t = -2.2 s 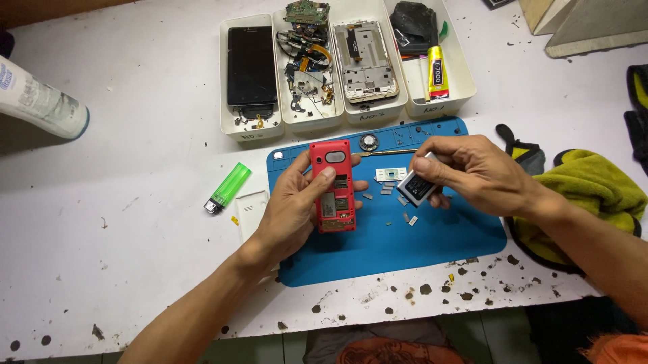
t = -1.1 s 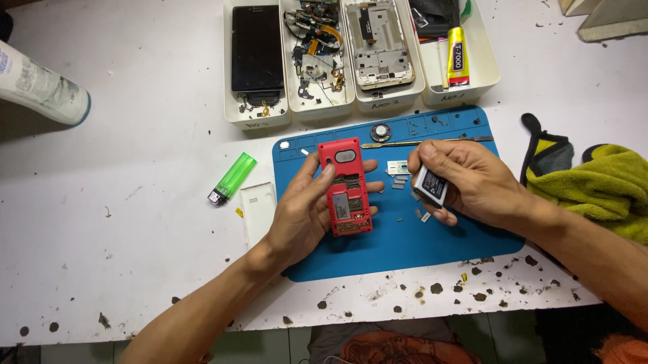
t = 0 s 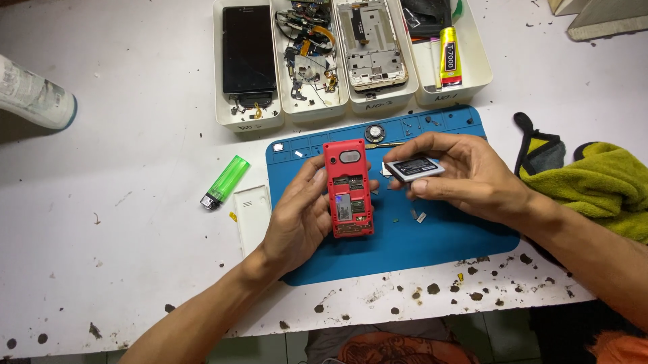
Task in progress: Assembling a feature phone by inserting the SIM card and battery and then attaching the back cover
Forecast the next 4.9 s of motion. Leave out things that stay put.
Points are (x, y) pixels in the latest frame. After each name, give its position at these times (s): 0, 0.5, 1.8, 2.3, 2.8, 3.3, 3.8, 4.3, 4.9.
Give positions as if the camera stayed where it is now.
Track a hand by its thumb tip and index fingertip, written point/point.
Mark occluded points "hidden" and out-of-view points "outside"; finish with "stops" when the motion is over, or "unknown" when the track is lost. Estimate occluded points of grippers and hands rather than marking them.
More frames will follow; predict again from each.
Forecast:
black and silver phone battery: (414, 168) (413, 160) (412, 168) (385, 190) (365, 199) (362, 202) (360, 206) (358, 207) (357, 211)
left hand: (320, 176)/(346, 156) (322, 178)/(344, 155) (334, 182)/(354, 154) (337, 185)/(356, 159) (336, 187)/(357, 163) (336, 187)/(357, 163) (337, 186)/(356, 162) (337, 184)/(356, 159) (342, 189)/(356, 163)
right hand: (411, 188)/(395, 159) (420, 158)/(404, 158) (417, 178)/(396, 160) (390, 198)/(386, 167) (374, 206)/(372, 174) (369, 207)/(368, 179) (362, 212)/(361, 182) (356, 247)/(359, 182) (356, 254)/(358, 189)

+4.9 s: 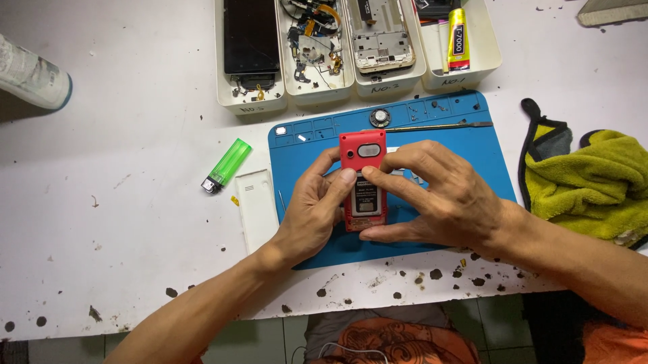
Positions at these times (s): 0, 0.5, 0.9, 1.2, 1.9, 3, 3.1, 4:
red feature phone: (363, 180) (363, 180) (362, 177) (375, 184) (373, 186) (369, 211) (369, 212) (374, 199)
black and silver phone battery: (366, 194) (364, 193) (363, 190) (376, 197) (375, 200) (373, 223) (372, 224) (378, 212)
left hand: (350, 172)/(364, 146) (362, 182)/(366, 150) (362, 180)/(362, 144) (375, 188)/(370, 159) (373, 185)/(368, 161) (363, 179)/(364, 161) (363, 180)/(364, 162) (331, 153)/(358, 143)
right hand: (362, 239)/(368, 171) (360, 240)/(367, 176) (387, 198)/(379, 178) (378, 217)/(366, 183) (375, 215)/(367, 192) (377, 242)/(370, 220) (377, 243)/(370, 221) (382, 225)/(371, 201)

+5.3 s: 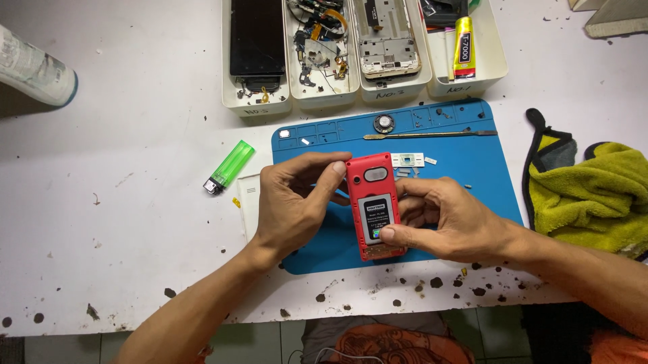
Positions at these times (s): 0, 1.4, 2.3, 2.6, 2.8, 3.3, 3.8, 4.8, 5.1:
black and silver phone battery: (377, 219) (375, 206) (375, 207) (375, 206) (375, 207) (374, 206) (374, 205) (378, 212) (381, 215)
left hand: (345, 166)/(356, 155) (360, 186)/(365, 157) (359, 185)/(358, 163) (361, 185)/(359, 165) (360, 186)/(359, 163) (359, 185)/(359, 162) (360, 184)/(358, 164) (365, 190)/(365, 170) (367, 194)/(368, 175)
right hand: (378, 232)/(368, 208) (380, 211)/(367, 201) (408, 180)/(412, 175) (427, 152)/(413, 171) (417, 173)/(403, 161) (402, 207)/(388, 188) (402, 216)/(389, 203) (388, 270)/(389, 141) (389, 260)/(398, 144)

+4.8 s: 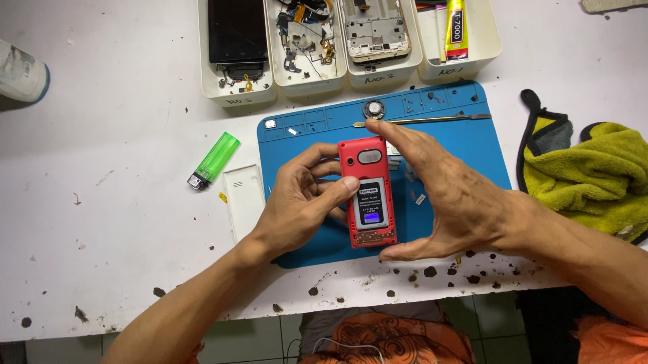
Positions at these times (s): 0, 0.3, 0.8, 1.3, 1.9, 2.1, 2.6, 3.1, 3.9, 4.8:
red feature phone: (368, 192) (370, 195) (379, 193) (379, 192) (381, 193) (382, 193) (386, 192) (388, 180) (390, 171) (390, 178)
black and silver phone battery: (371, 203) (373, 206) (381, 204) (381, 204) (382, 205) (383, 205) (387, 202) (388, 190) (389, 183) hidden
white phone back cover: (246, 204) (246, 204) (246, 204) (246, 204) (249, 211) (249, 209) (273, 188) (308, 151) (345, 166) (370, 177)
left hand: (356, 181)/(356, 160) (358, 185)/(359, 165) (263, 166)/(260, 151) (252, 223)/(206, 196) (263, 227)/(212, 206) (254, 227)/(238, 222) (284, 210)/(277, 202) (307, 167)/(315, 148) (344, 189)/(344, 160) (378, 204)/(379, 151)
right hand: (383, 262)/(380, 128) (383, 252)/(389, 131) (398, 248)/(403, 124) (397, 247)/(398, 124) (399, 248)/(403, 128) (396, 249)/(407, 123) (396, 248)/(406, 123) (396, 239)/(410, 110) (394, 229)/(419, 98) (395, 237)/(407, 107)

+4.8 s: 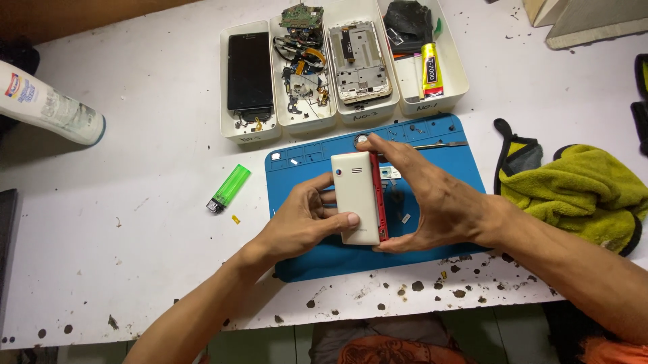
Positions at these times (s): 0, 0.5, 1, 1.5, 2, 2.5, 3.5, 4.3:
red feature phone: (367, 197) (364, 196) (358, 195) (354, 198) (350, 193) (347, 187) (351, 179) (352, 177)
white phone back cover: (355, 198) (353, 197) (352, 195) (351, 197) (348, 192) (346, 186) (350, 178) (350, 177)
left hand: (357, 219)/(362, 176) (356, 215)/(359, 181) (354, 214)/(356, 175) (353, 218)/(354, 173) (352, 213)/(349, 173) (350, 205)/(346, 170) (355, 213)/(356, 184) (355, 218)/(355, 220)
right hand: (379, 250)/(372, 139) (366, 256)/(360, 140) (361, 253)/(355, 151) (363, 256)/(352, 153) (369, 198)/(376, 191) (354, 213)/(372, 237) (360, 208)/(375, 234) (366, 209)/(377, 235)

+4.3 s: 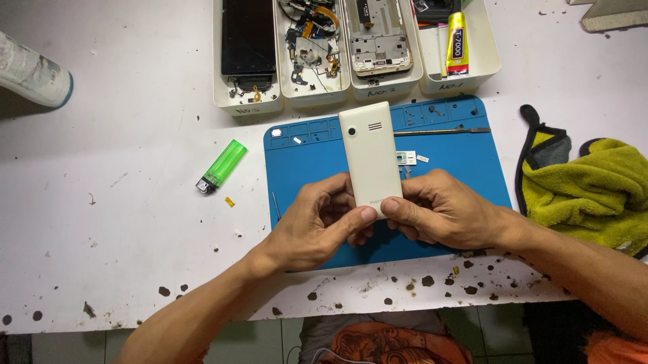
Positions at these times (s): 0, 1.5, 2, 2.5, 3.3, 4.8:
red feature phone: (371, 162) (385, 217) (387, 219) (388, 225) (390, 219) (384, 208)
white phone back cover: (371, 162) (386, 221) (387, 225) (386, 230) (389, 222) (386, 209)
left hand: (375, 211)/(373, 212) (363, 187)/(382, 182) (370, 199)/(387, 191) (369, 202)/(386, 197) (373, 199)/(385, 202) (367, 209)/(385, 183)
right hand: (384, 199)/(394, 228) (386, 185)/(394, 214) (394, 198)/(399, 213) (395, 197)/(410, 223) (401, 171)/(397, 211) (411, 159)/(376, 181)

